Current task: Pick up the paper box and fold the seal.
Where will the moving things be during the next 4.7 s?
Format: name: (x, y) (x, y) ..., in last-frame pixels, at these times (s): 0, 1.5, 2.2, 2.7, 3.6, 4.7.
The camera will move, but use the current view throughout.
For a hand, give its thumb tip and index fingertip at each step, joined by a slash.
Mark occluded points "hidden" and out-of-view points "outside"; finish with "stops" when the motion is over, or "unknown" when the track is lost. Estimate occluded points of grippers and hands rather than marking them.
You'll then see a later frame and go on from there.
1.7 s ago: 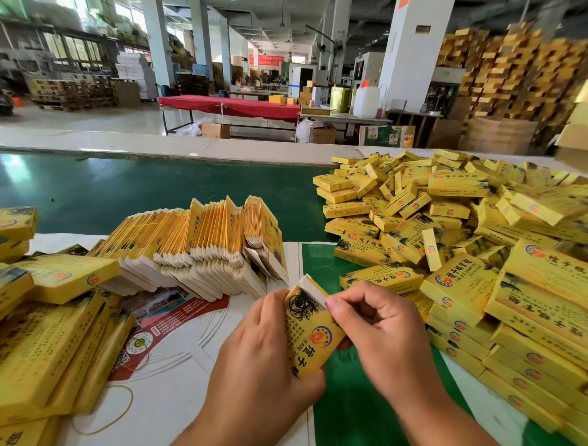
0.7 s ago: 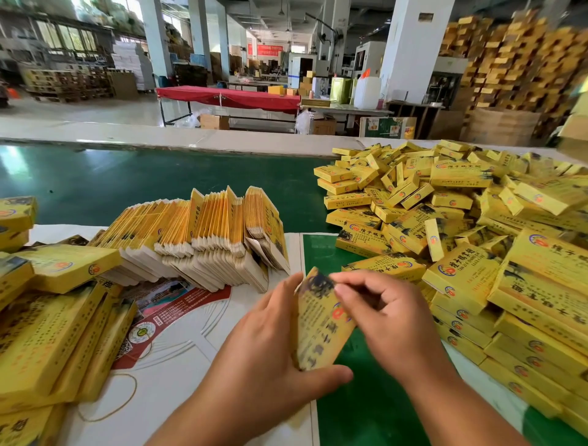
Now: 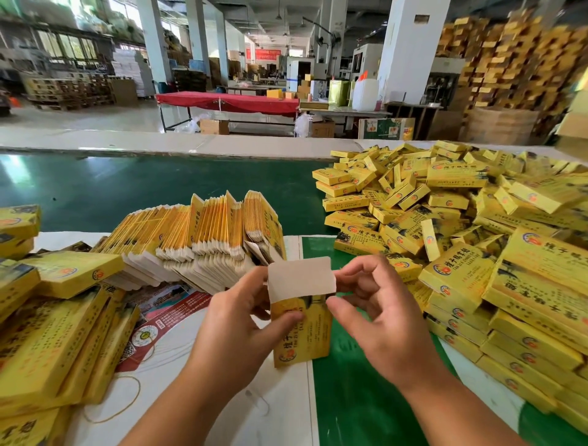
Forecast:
yellow printed paper box: (301, 320) (304, 325) (307, 323) (315, 315) (302, 311) (470, 223)
left hand: (306, 320)/(295, 282) (287, 303)/(292, 292) (296, 303)/(291, 272) (338, 355)/(308, 288) (327, 333)/(286, 251) (305, 315)/(308, 306)
right hand: (329, 300)/(336, 278) (328, 302)/(318, 286) (315, 300)/(324, 301) (323, 283)/(312, 283) (308, 298)/(300, 274) (500, 192)/(491, 197)

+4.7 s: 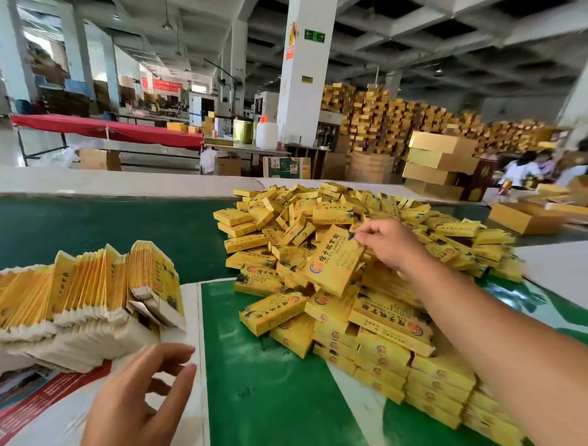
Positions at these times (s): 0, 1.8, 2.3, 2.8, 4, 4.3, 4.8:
yellow printed paper box: (335, 260) (333, 283) stops
yellow printed paper box: hidden (185, 255) (138, 419) (182, 411) (177, 378) (183, 383) (176, 393)
left hand: (197, 373)/(200, 362) (162, 354)/(173, 361) unknown
right hand: (356, 233)/(350, 237) (218, 265)/(228, 273) (219, 341)/(204, 320) (227, 358)/(201, 324) (191, 370)/(178, 352) (194, 387)/(169, 372) (199, 374)/(184, 381)

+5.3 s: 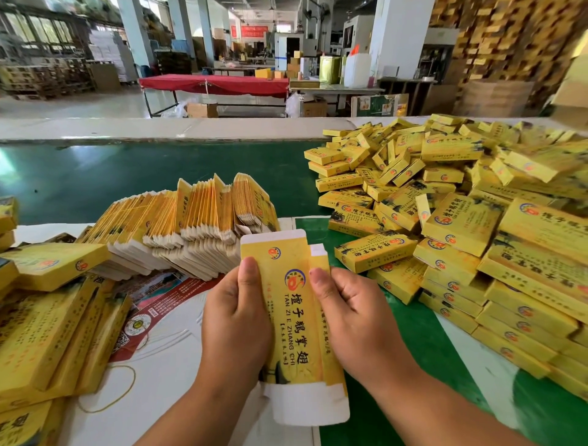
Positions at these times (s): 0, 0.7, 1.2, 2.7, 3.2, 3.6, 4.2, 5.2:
yellow printed paper box: (294, 324) (291, 320) (284, 323) (306, 345) (308, 348) (306, 350) (307, 300) (302, 299)
left hand: (250, 259)/(287, 269) (308, 297)/(316, 283) (289, 331)/(320, 307) (290, 292)/(291, 261) (292, 277)/(290, 288) (293, 287)/(293, 293) (357, 335)/(302, 271) (321, 338)/(298, 264)
right hand: (315, 271)/(303, 307) (312, 275)/(302, 248) (314, 286)/(313, 259) (321, 282)/(307, 271) (322, 282)/(306, 269) (323, 270)/(303, 281) (330, 262)/(324, 261) (324, 267)/(312, 274)

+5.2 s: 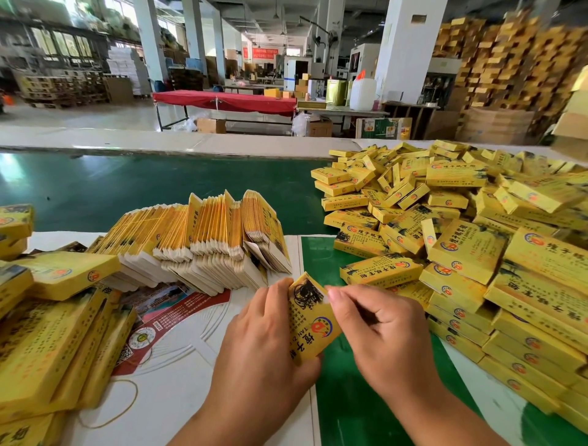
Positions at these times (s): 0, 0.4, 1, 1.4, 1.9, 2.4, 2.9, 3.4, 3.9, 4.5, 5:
yellow printed paper box: (311, 320) (307, 316) (313, 305) (307, 318) (305, 315) (304, 318) (302, 318) (298, 320) (301, 325) (304, 335) (306, 337)
left hand: (328, 361)/(307, 285) (338, 359)/(300, 269) (309, 310)/(313, 291) (303, 313)/(306, 293) (293, 306)/(287, 279) (292, 295)/(293, 299) (286, 298)/(276, 240) (270, 285)/(290, 283) (293, 299)/(299, 279) (269, 293)/(296, 286) (295, 308)/(300, 310)
right hand: (334, 289)/(321, 296) (323, 296)/(318, 285) (338, 303)/(326, 322) (324, 304)/(328, 277) (324, 300)/(336, 273) (322, 296)/(322, 299) (319, 299)/(332, 253) (319, 304)/(321, 259) (322, 302)/(320, 277) (323, 302)/(316, 275) (331, 307)/(314, 298)

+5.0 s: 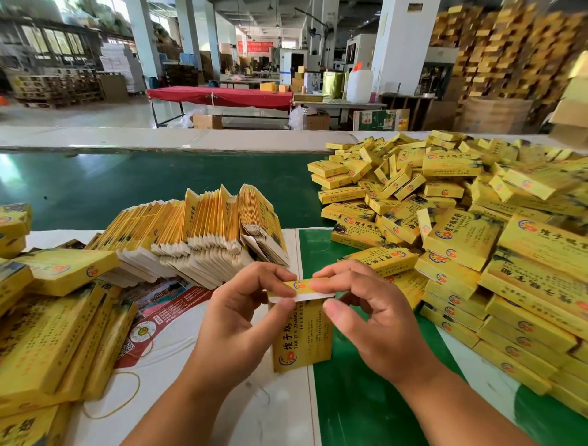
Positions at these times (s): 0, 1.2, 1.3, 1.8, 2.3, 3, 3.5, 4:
yellow printed paper box: (302, 326) (305, 304) (307, 304) (296, 305) (285, 292) (300, 311) (527, 237) (539, 253)
left hand: (291, 298)/(296, 299) (326, 336)/(299, 276) (329, 338)/(301, 276) (314, 329)/(291, 280) (315, 314)/(282, 257) (271, 271)/(302, 294) (280, 287)/(301, 299) (283, 287)/(300, 303)
right hand: (326, 295)/(309, 287) (323, 281)/(314, 281) (329, 279)/(319, 285) (311, 290)/(300, 272) (299, 295)/(300, 260) (311, 296)/(306, 268) (565, 210)/(563, 209) (572, 224)/(581, 226)

